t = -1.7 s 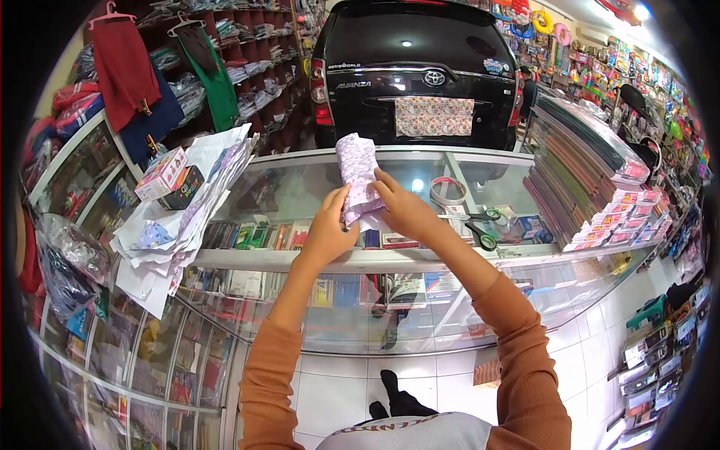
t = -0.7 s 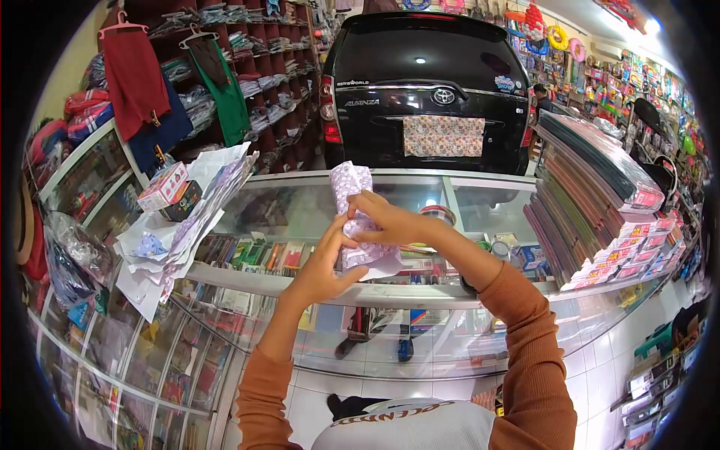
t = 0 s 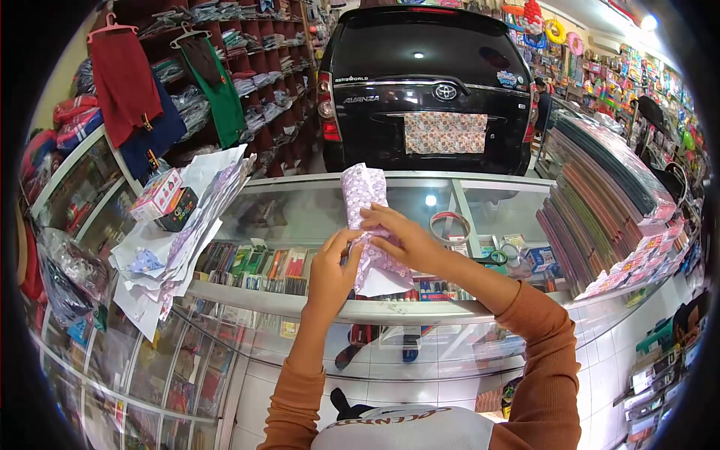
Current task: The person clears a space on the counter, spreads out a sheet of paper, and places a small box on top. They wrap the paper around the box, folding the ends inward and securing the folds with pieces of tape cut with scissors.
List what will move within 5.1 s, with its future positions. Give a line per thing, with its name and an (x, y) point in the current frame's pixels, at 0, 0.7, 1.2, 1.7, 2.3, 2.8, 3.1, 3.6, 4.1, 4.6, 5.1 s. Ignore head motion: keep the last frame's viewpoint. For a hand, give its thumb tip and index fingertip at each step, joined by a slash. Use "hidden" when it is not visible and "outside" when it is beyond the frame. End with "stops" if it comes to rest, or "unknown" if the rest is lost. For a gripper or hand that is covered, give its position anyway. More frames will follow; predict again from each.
left hand: (363, 247)/(360, 232) (369, 247)/(364, 235) (367, 243)/(365, 238) (362, 248)/(355, 223) (359, 251)/(352, 236) (355, 262)/(349, 265) (359, 284)/(352, 270) (371, 250)/(374, 239) (388, 236)/(395, 223) (388, 233)/(389, 226) (387, 232)/(388, 228)
right hand: (373, 244)/(363, 220) (384, 245)/(381, 235) (380, 245)/(376, 234) (386, 249)/(387, 225) (368, 251)/(349, 219) (365, 249)/(350, 225) (367, 256)/(349, 204) (382, 250)/(386, 204) (389, 245)/(395, 237) (391, 246)/(398, 241) (410, 265)/(412, 260)

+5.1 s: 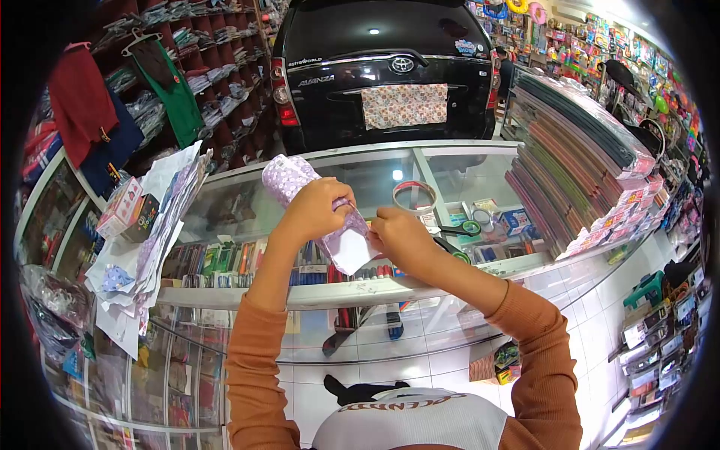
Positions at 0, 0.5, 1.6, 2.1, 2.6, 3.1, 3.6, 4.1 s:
left hand: (347, 209)/(347, 205) (349, 212)/(349, 206) (350, 214)/(350, 209) (353, 215)/(352, 211) (353, 211)/(353, 210) (311, 238)/(284, 210) (308, 248)/(298, 242) (308, 270)/(297, 250)
right hand: (375, 241)/(377, 235) (368, 237)/(374, 232) (376, 249)/(383, 243) (367, 247)/(380, 241) (372, 256)/(385, 253) (335, 236)/(306, 206) (319, 235)/(288, 213) (318, 230)/(299, 187)

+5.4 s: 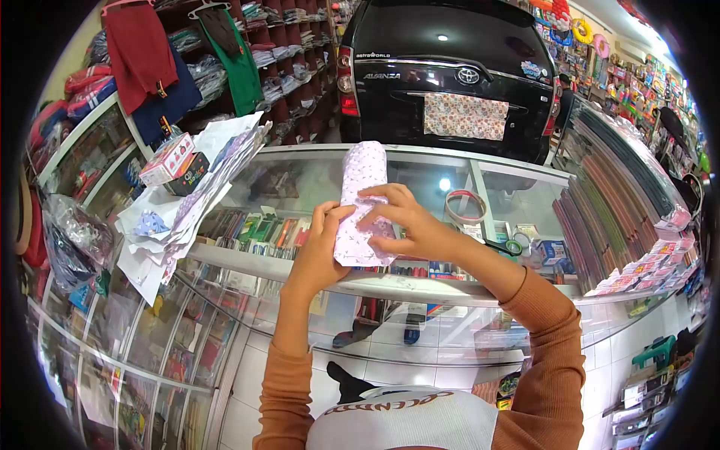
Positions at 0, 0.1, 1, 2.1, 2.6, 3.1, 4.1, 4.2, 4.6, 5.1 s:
box in purple floral wrapping paper: (364, 206) (365, 206) (362, 205) (375, 185) (375, 180) (375, 183) (375, 177) (380, 176) (389, 172) (388, 180)
left hand: (355, 251)/(350, 208) (357, 259)/(356, 211) (392, 233)/(396, 166) (355, 245)/(352, 236) (363, 228)/(350, 233) (366, 229)/(351, 208) (354, 237)/(364, 228) (354, 231)/(363, 221) (360, 210)/(366, 202) (373, 228)/(374, 219)
right hand: (376, 244)/(366, 230) (375, 245)/(362, 216) (401, 240)/(383, 205) (408, 239)/(410, 231) (403, 223)/(414, 228) (399, 231)/(405, 217) (413, 235)/(401, 225) (412, 232)/(401, 223) (414, 218)/(409, 210) (421, 227)/(406, 217)

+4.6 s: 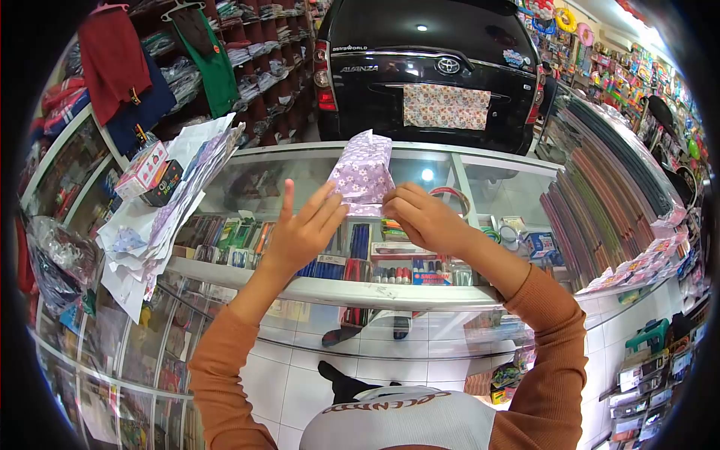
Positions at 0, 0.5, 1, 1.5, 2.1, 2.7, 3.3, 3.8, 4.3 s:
box in purple floral wrapping paper: (363, 174) (363, 183) (359, 184) (365, 184) (370, 175) (378, 192) (372, 192) (367, 192) (365, 190)
left hand: (334, 216)/(340, 208) (349, 234)/(349, 225) (350, 236)/(345, 228) (360, 231)/(357, 213) (365, 210)/(357, 186) (364, 217)/(370, 199) (358, 228)/(364, 223) (363, 219)/(370, 209) (353, 225)/(363, 213)
right hand: (392, 223)/(386, 214) (400, 231)/(384, 222) (396, 235)/(388, 222) (382, 235)/(381, 220) (385, 221)/(392, 187) (386, 225)/(382, 204) (384, 225)/(377, 209) (388, 219)/(381, 208) (385, 222)/(382, 213)

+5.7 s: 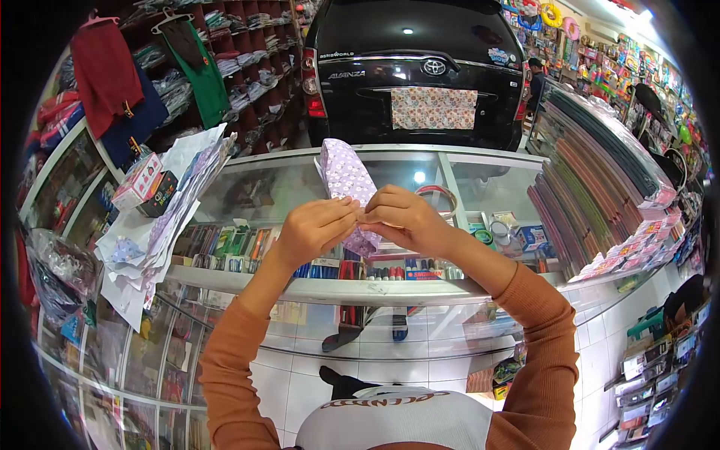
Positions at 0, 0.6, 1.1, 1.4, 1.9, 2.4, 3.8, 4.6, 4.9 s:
left hand: (353, 225)/(355, 214) (358, 225)/(358, 208) (354, 229)/(360, 202) (352, 219)/(357, 197) (358, 222)/(361, 198) (346, 224)/(327, 190) (354, 240)/(347, 205) (361, 238)/(328, 185) (357, 233)/(319, 198)
right hand: (369, 234)/(364, 223) (374, 223)/(375, 210) (384, 214)/(377, 206) (378, 217)/(380, 209) (370, 221)/(375, 197) (363, 214)/(369, 173) (364, 232)/(349, 221) (365, 228)/(355, 218) (363, 223)/(351, 212)

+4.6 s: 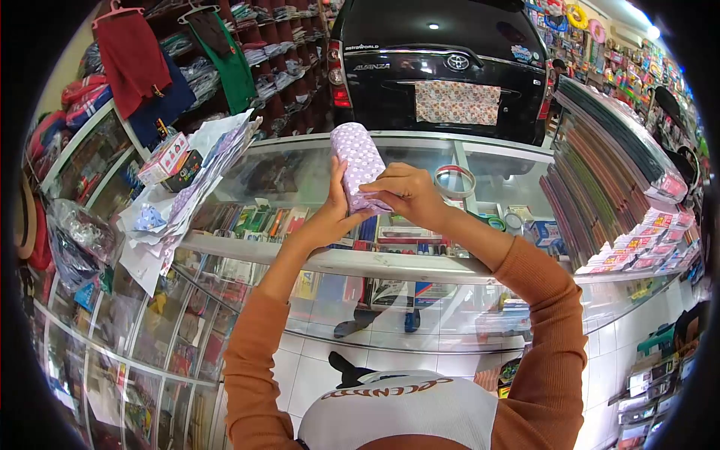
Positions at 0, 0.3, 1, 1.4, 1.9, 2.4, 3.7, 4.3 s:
left hand: (371, 213)/(342, 161) (369, 209)/(334, 174) (369, 208)/(362, 178) (373, 208)/(365, 178) (366, 198)/(364, 186) (364, 199)/(365, 188) (371, 210)/(363, 186) (369, 211)/(364, 183)
right hand: (374, 201)/(364, 189) (372, 196)/(361, 184) (381, 198)/(370, 188) (378, 204)/(374, 183) (379, 202)/(377, 182) (387, 195)/(376, 181) (376, 205)/(373, 174) (387, 200)/(373, 181)

